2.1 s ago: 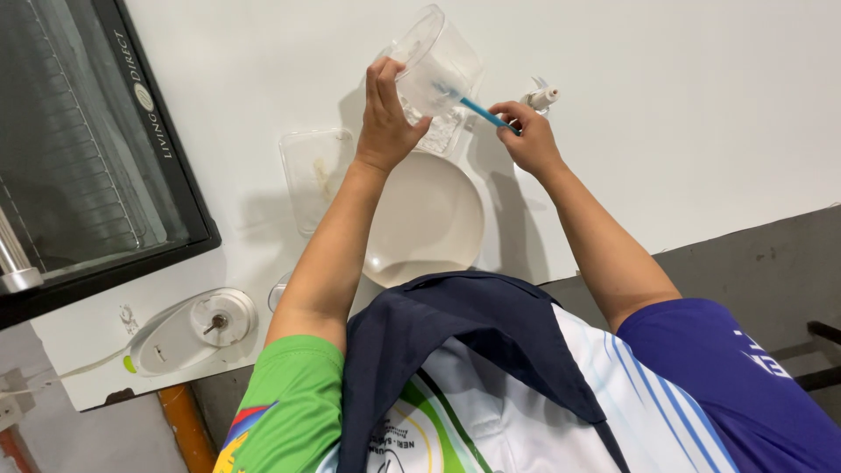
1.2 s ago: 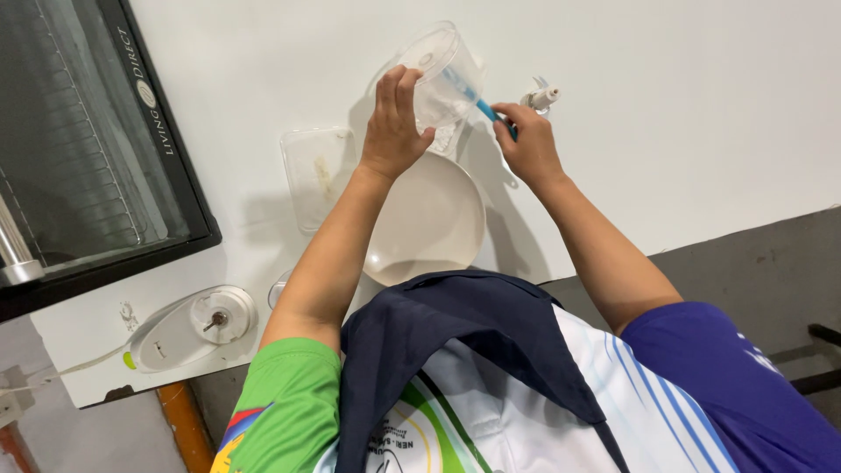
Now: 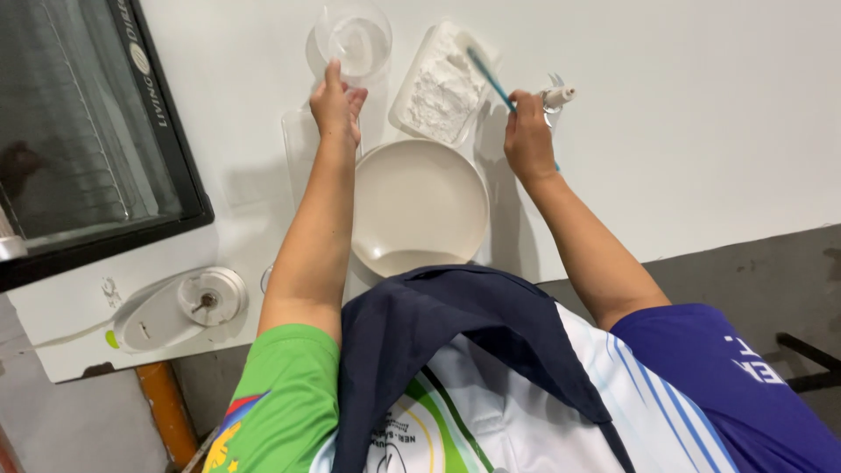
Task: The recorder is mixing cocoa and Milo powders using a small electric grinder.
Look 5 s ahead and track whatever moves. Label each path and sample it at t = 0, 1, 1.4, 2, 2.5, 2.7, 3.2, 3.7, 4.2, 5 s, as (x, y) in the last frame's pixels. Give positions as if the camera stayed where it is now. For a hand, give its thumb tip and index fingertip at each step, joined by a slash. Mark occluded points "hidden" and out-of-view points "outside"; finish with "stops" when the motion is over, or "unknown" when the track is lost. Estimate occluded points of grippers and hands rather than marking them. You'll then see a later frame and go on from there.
clear plastic grinder bowl: (353, 42) (352, 41) (352, 41) (352, 41) (352, 41) (352, 41) (352, 41) (352, 41) (350, 35) (386, 134)
blue-handled spatula: (502, 95) (480, 118) (498, 88) (490, 94) (483, 119) (484, 120) (495, 97) (523, 103) (508, 104) (508, 104)
grinder blade with white shaft: (557, 97) (557, 97) (557, 97) (557, 97) (557, 97) (557, 97) (557, 97) (557, 97) (554, 93) (395, 153)
left hand: (331, 57)/(343, 71) (397, 114)/(391, 103) (395, 111)/(391, 98) (408, 108)/(404, 93) (408, 110)/(403, 95) (408, 110)/(402, 95) (409, 111)/(402, 92) (376, 88)/(373, 84) (336, 58)/(311, 38) (354, 157)/(334, 111)
right hand: (514, 114)/(512, 97) (495, 132)/(487, 118) (514, 104)/(508, 90) (503, 111)/(498, 95) (494, 133)/(487, 117) (496, 133)/(489, 118) (509, 121)/(507, 104) (530, 124)/(530, 105) (555, 108)/(563, 86) (410, 168)/(409, 145)

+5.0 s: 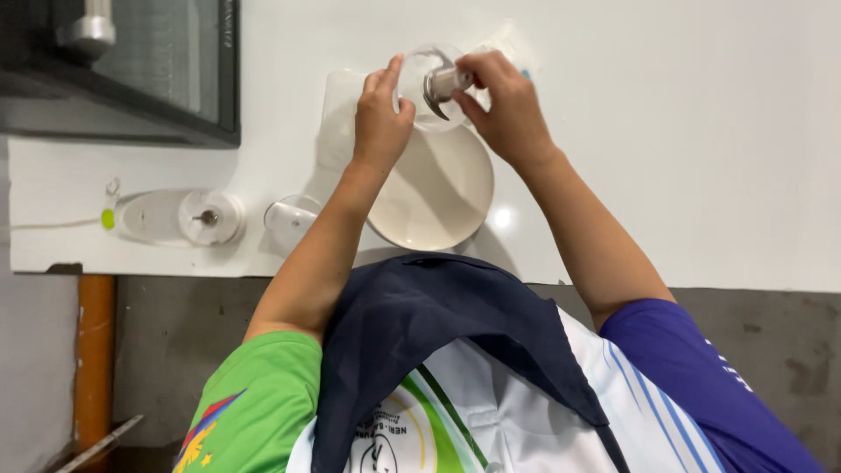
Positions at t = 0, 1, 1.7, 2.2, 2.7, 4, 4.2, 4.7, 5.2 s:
clear plastic grinder bowl: (431, 89) (255, 214) (180, 221) (186, 220) (206, 209) (198, 210) (182, 217) stops
grinder blade with white shaft: (444, 84) (246, 227) (170, 230) (173, 227) (198, 212) hidden hidden hidden hidden
left hand: (400, 100)/(396, 53) (227, 244)/(198, 208) (183, 256)/(170, 255) (190, 245)/(221, 261) (178, 245)/(193, 256) (212, 205)/(212, 185) (401, 204)/(403, 178) (559, 259)/(564, 211) (550, 262)/(552, 211)
right hand: (458, 91)/(465, 62) (264, 202)/(257, 183) (150, 198)/(138, 193) (157, 198)/(148, 194) (205, 188)/(193, 179) (543, 292)/(548, 277) (640, 306)/(647, 294) outside outside

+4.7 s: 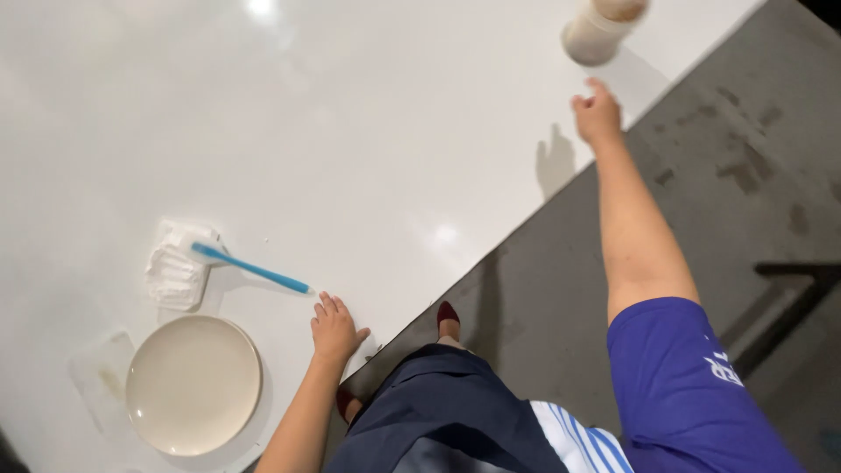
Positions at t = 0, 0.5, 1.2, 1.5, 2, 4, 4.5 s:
tall translucent plastic container: (602, 26) (597, 22) (328, 181) (221, 354) (120, 466) (182, 379) (237, 328)
clear plastic bag: (620, 7) outside (317, 158) (184, 360) outside outside outside
red and yellow cocoa packet: hidden hidden hidden hidden hidden (72, 439) (93, 453)
left hand: (364, 331)/(332, 295) (365, 336)/(328, 300) (350, 325)/(341, 310) (218, 335)/(214, 322) outside/(80, 459) (10, 435)/(20, 457) (20, 456)/(16, 458)
right hand: (573, 98)/(588, 79) (591, 44)/(607, 15) (366, 183)/(369, 168) (268, 345)/(265, 327) (163, 465)/(154, 452) (216, 390)/(203, 394) (262, 348)/(254, 349)

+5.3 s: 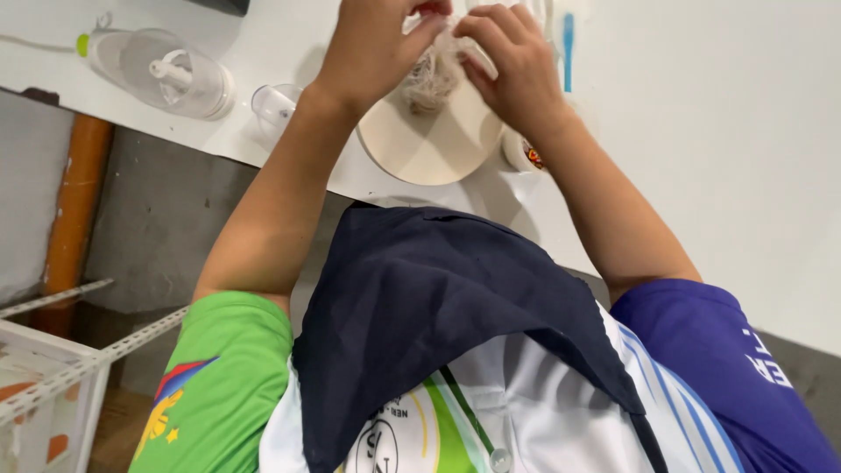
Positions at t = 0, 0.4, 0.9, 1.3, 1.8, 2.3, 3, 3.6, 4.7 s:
clear plastic bag: (434, 68) (435, 67) (439, 63) (400, 45) (464, 80) (475, 88) (459, 110) (430, 75) (330, 5)
red and yellow cocoa packet: (431, 81) (421, 84) (435, 89) (434, 76) (433, 63) (407, 77) (395, 57) (436, 84) (445, 106)
green Milo sachet: hidden hidden hidden hidden (424, 74) (421, 52) (431, 81) (479, 90) (418, 63)
left hand: (441, 20)/(441, 8) (406, 32)/(416, 26) (397, 57)/outside (456, 69)/(502, 2) (403, 41)/(410, 36) (409, 34)/(430, 78) (407, 46)/(413, 55) (362, 12)/(370, 23) (401, 102)/(421, 57)
right hand: (463, 62)/(460, 31) (504, 39)/(498, 23) (475, 72)/(453, 66) (453, 79)/(447, 67) (457, 75)/(454, 56) (441, 87)/(446, 55) (438, 112)/(425, 89) (475, 97)/(475, 112) (475, 97)/(467, 111)

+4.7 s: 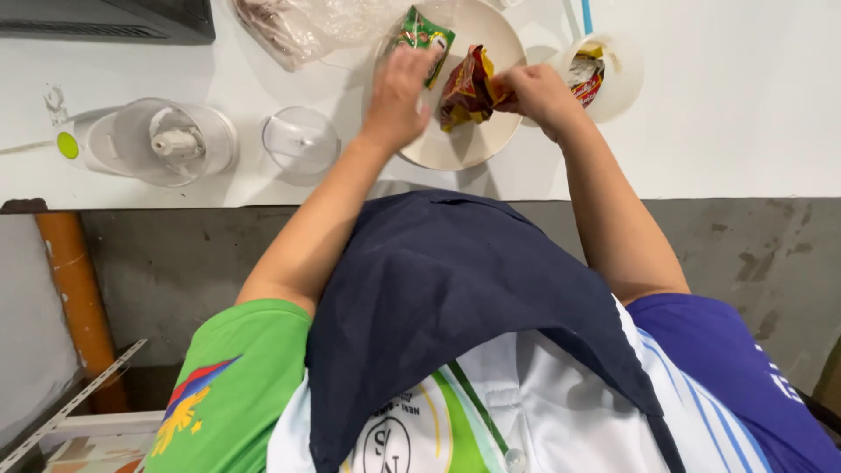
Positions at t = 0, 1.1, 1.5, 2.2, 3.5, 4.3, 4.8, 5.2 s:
red and yellow cocoa packet: (469, 89) (483, 116) (412, 122) (209, 158) (140, 161) (112, 181) (103, 175) (107, 152)
left hand: (421, 100)/(436, 46) (467, 160)/(441, 118) (441, 165)/(376, 97) (228, 171)/(245, 144) (176, 161)/(204, 125) (149, 183)/(188, 151) (92, 213)/(152, 205) (90, 211)/(152, 205)
right hand: (503, 73)/(492, 87) (504, 112)/(509, 112) (440, 115)/(446, 123) (185, 166)/(179, 128) (104, 219)/(77, 146) (180, 195)/(72, 163) (150, 187)/(55, 136) (155, 170)/(63, 101)

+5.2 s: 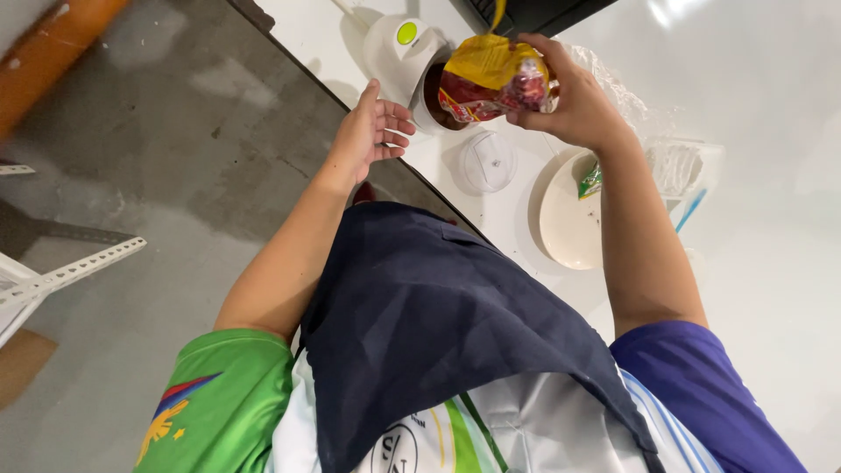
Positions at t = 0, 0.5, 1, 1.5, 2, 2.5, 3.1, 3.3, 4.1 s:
red and yellow cocoa packet: (494, 81) (527, 88) (540, 92) (547, 88) (538, 84) (513, 70) (523, 70) (526, 58) (496, 74)
left hand: (373, 84)/(407, 118) (384, 84)/(415, 120) (393, 82)/(416, 115) (507, 75)/(501, 68) (504, 83)/(492, 78) (460, 53)/(459, 41) (450, 49)/(461, 28) (442, 38)/(456, 16) (429, 89)/(449, 53)
right hand: (511, 120)/(521, 37) (542, 125)/(539, 82) (566, 130)/(548, 95) (576, 111)/(547, 73) (552, 103)/(525, 84) (534, 116)/(533, 99) (568, 108)/(571, 99) (576, 101)/(581, 93) (567, 100)/(563, 87)

